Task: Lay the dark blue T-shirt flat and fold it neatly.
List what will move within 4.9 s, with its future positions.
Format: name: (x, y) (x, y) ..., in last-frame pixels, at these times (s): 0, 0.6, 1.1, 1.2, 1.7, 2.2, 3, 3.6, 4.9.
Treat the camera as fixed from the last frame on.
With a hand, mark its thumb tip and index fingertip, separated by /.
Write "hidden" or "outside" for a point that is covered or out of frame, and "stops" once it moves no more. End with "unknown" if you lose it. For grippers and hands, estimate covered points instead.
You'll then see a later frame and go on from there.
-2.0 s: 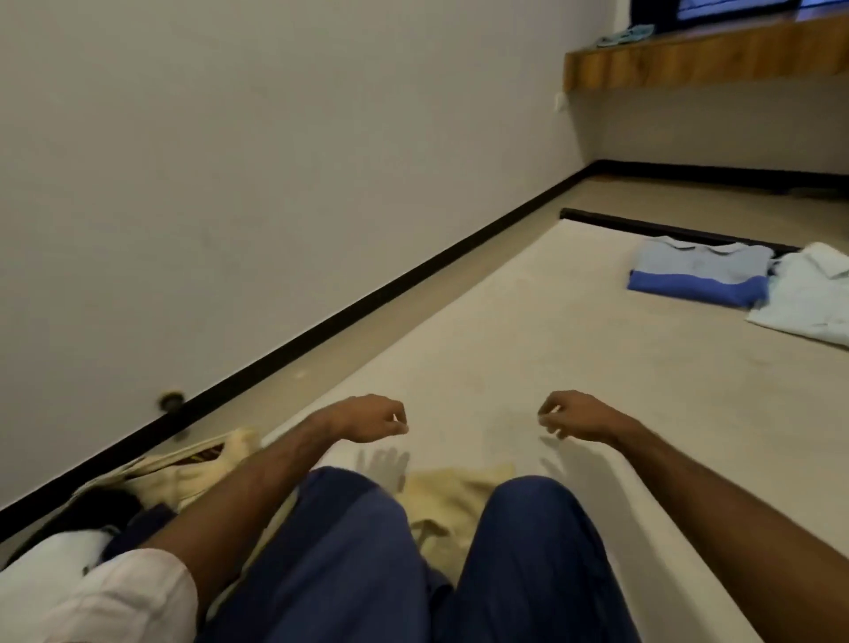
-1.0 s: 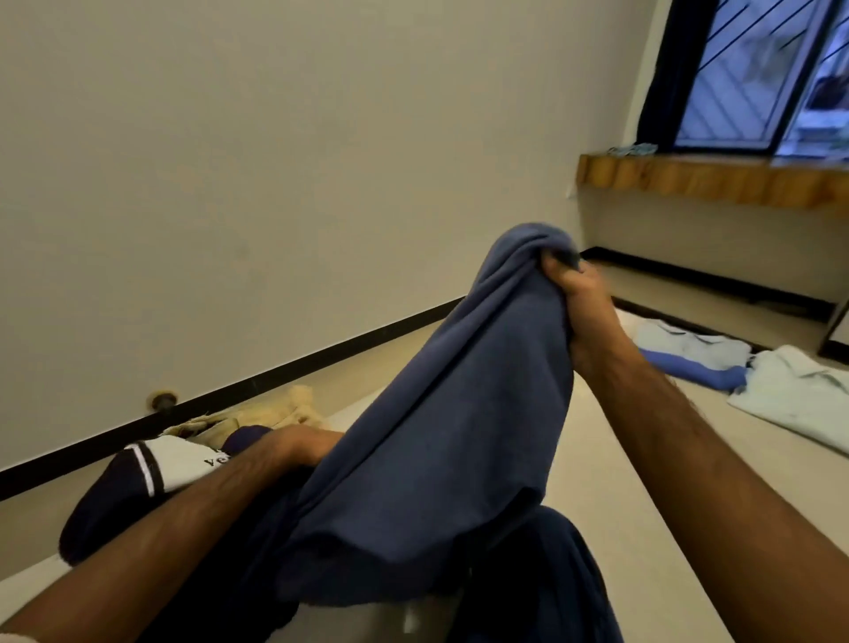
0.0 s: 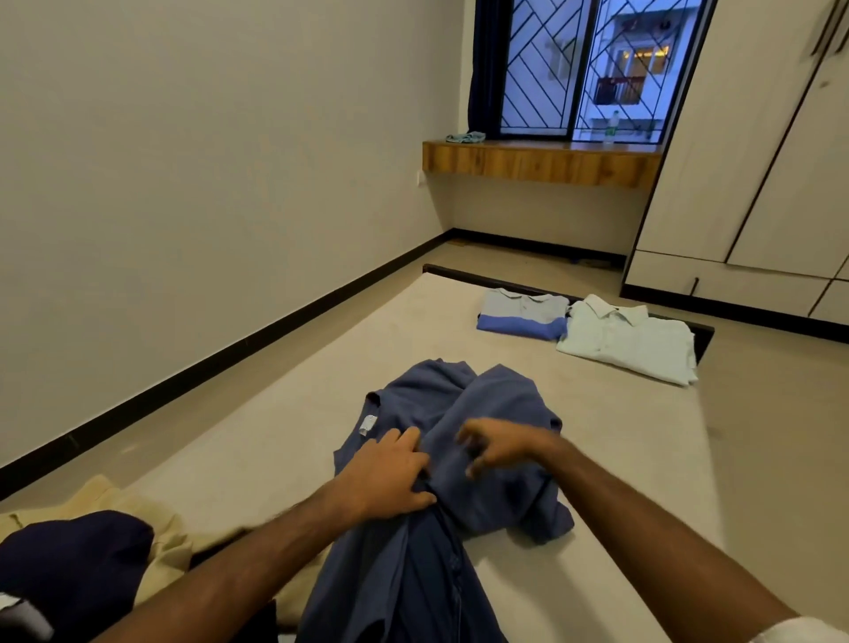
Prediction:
plain dark blue T-shirt: (451, 457) (459, 407) (484, 317) (496, 293) (544, 327) (515, 416) (515, 456) (503, 448) (520, 450)
left hand: (433, 493)/(420, 469) (418, 390)/(424, 375) (342, 205)/(348, 200) (320, 163)/(333, 153) (318, 76)/(333, 54) (440, 295)/(439, 295) (487, 377)/(504, 364) (564, 434)/(547, 415) outside/(657, 580)
right hand: (475, 436)/(476, 422) (555, 381)/(539, 372) (669, 221)/(646, 213) (684, 175)/(671, 178) (707, 146)/(676, 164) (649, 352)/(650, 349) (658, 370)/(679, 389) (677, 431)/(695, 439) (713, 607)/outside

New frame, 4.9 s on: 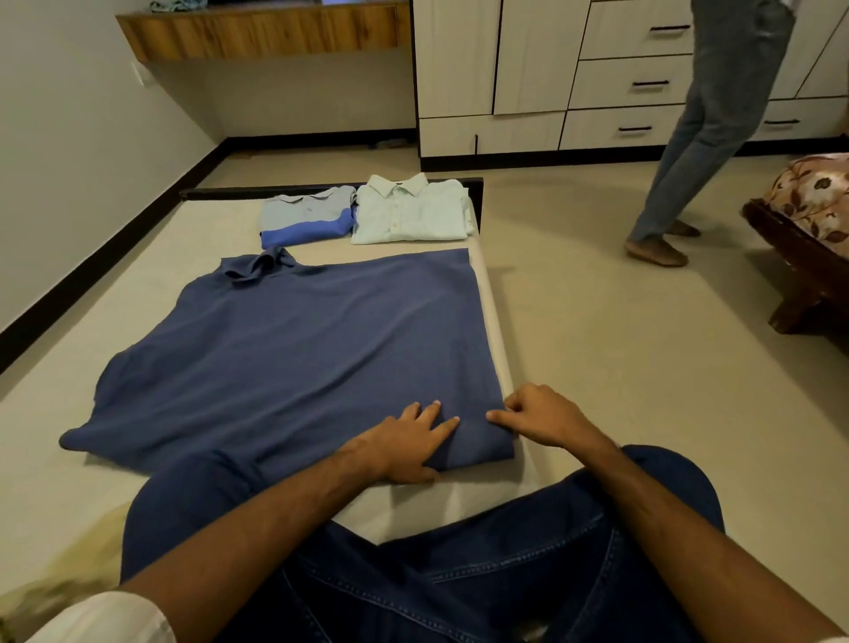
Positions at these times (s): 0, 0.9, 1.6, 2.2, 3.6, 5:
plain dark blue T-shirt: (318, 358) (325, 360) (313, 348) (298, 348) (296, 365) (320, 337)
left hand: (438, 474)/(454, 411) (95, 450)/(76, 474) (121, 387)/(120, 364) (101, 358)/(98, 360) (239, 456)/(235, 449) (167, 368)/(177, 364)
right hand: (489, 411)/(513, 424) (386, 462)/(372, 446) (241, 447)/(216, 425) (199, 426)/(182, 421) (356, 481)/(339, 452) (483, 349)/(474, 364)

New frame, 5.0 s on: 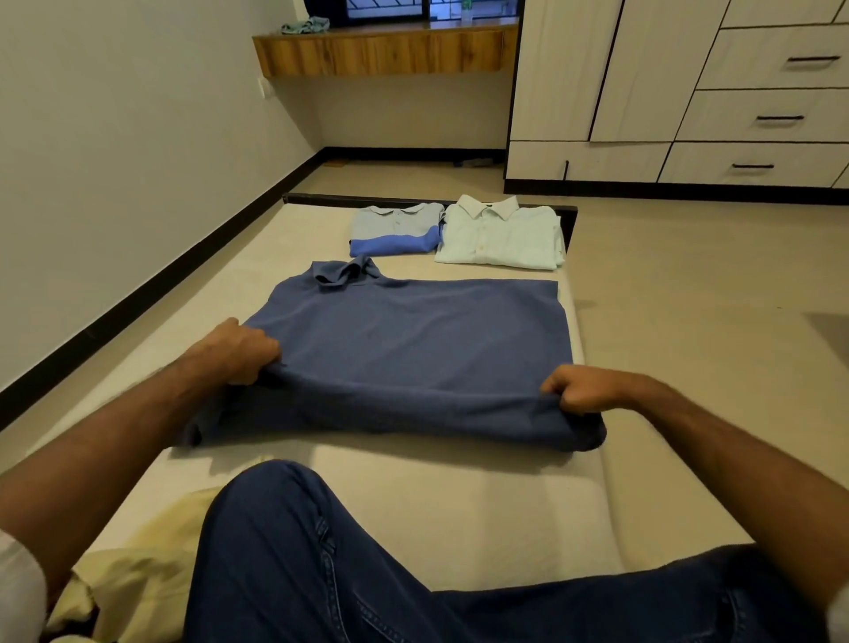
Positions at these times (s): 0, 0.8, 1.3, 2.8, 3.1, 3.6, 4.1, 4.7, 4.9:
plain dark blue T-shirt: (405, 358) (391, 345) (404, 346) (393, 342) (371, 339) (378, 338) (381, 341) (369, 335) (368, 334)
left hand: (261, 364)/(269, 362) (469, 424)/(486, 387) (421, 419)/(478, 387) (230, 406)/(240, 381) (232, 406)/(238, 369) (249, 387)/(248, 372) (248, 387)/(247, 362) (235, 378)/(235, 355) (207, 366)/(231, 358)
right hand: (576, 399)/(563, 412) (547, 399)/(552, 355) (575, 386)/(582, 368) (287, 370)/(263, 344) (290, 296)/(299, 301) (290, 322)/(296, 315) (326, 297)/(356, 303) (297, 307)/(282, 298) (307, 380)/(283, 377)

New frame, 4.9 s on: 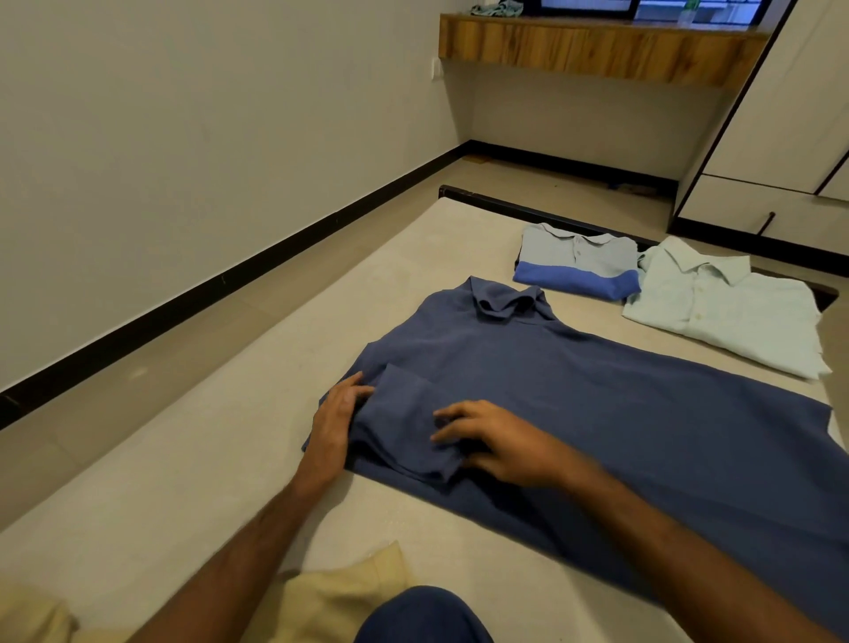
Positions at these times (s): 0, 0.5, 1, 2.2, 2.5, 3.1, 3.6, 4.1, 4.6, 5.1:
plain dark blue T-shirt: (564, 418) (584, 426) (569, 433) (587, 499) (564, 484) (565, 459) (586, 479) (580, 510) (580, 519) (584, 518)
left hand: (352, 394)/(377, 387) (368, 418)/(356, 411) (387, 482)/(452, 439) (413, 468)/(434, 483) (470, 404)/(480, 390) (521, 328)/(565, 311) (504, 293)/(515, 284) (447, 348)/(474, 340) (424, 441)/(453, 419) (419, 435)/(429, 426)
right hand: (465, 450)/(436, 437) (493, 458)/(474, 445) (742, 617)/(693, 535) outside/(717, 614) (695, 499)/(680, 467) (669, 402)/(667, 391) (745, 437)/(767, 431) outside/(823, 488) outside/(799, 568) (773, 581)/(744, 545)

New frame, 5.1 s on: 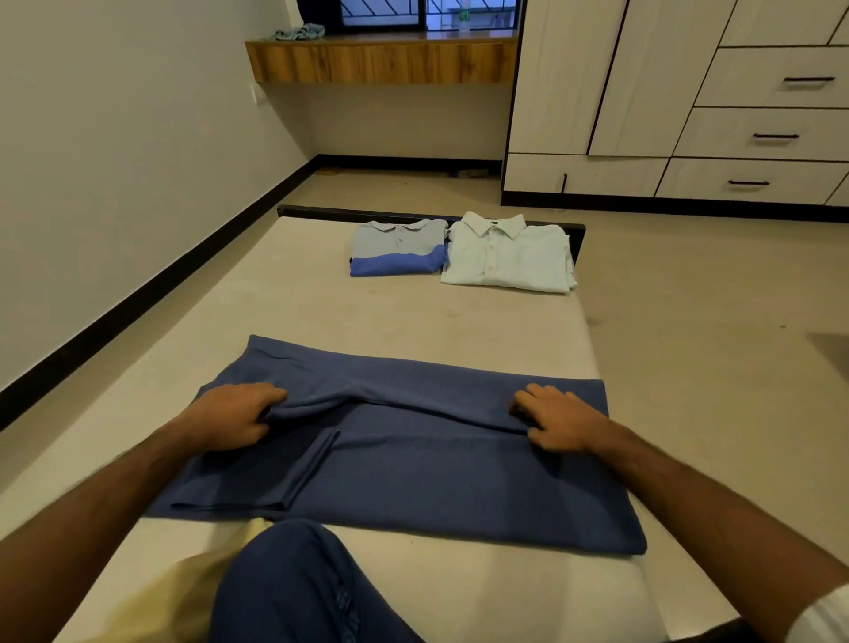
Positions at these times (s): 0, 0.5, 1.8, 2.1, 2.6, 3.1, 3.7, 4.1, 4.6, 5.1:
plain dark blue T-shirt: (405, 437) (397, 444) (393, 432) (400, 430) (396, 435) (387, 438) (400, 443) (406, 442) (360, 441) (334, 447)
left hand: (260, 421)/(270, 412) (253, 452)/(256, 446) (238, 399)/(233, 404) (235, 386)/(238, 384) (229, 388)/(238, 391) (297, 421)/(298, 389) (551, 465)/(556, 423) (600, 454)/(588, 414) (467, 377)/(469, 381) (366, 420)/(366, 372)
right hand: (532, 431)/(516, 416) (519, 427)/(507, 421) (312, 376)/(330, 369) (317, 381)/(352, 358) (332, 391)/(339, 361) (377, 436)/(379, 394) (609, 420)/(613, 421) (589, 412)/(581, 410) (462, 342)/(453, 381) (454, 383)/(459, 387)

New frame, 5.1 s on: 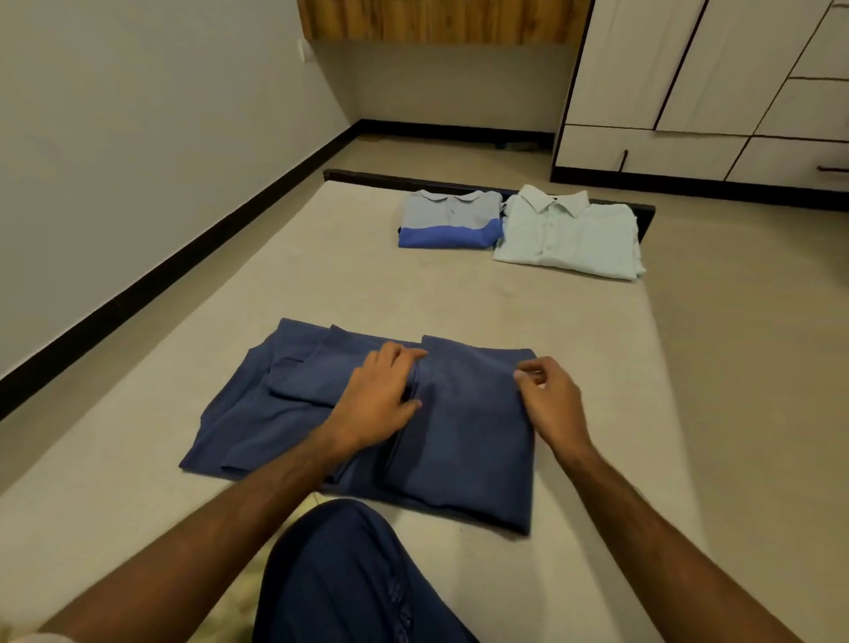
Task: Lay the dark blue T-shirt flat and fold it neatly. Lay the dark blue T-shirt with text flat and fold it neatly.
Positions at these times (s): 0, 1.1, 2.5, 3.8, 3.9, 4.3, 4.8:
plain dark blue T-shirt: (385, 424) (445, 425) (468, 398) (476, 323) (473, 276) (452, 166) (449, 190)
left hand: (420, 400)/(422, 349) (483, 397)/(478, 367) (442, 311)/(465, 294) (420, 307)/(418, 316) (421, 252)/(419, 260) (416, 190)/(412, 202) (411, 236)/(398, 228)
right hand: (515, 369)/(518, 374) (484, 325)/(483, 326) (470, 342)/(476, 311) (528, 314)/(521, 311) (527, 262)/(520, 261) (497, 197)/(501, 203) (487, 231)/(509, 216)

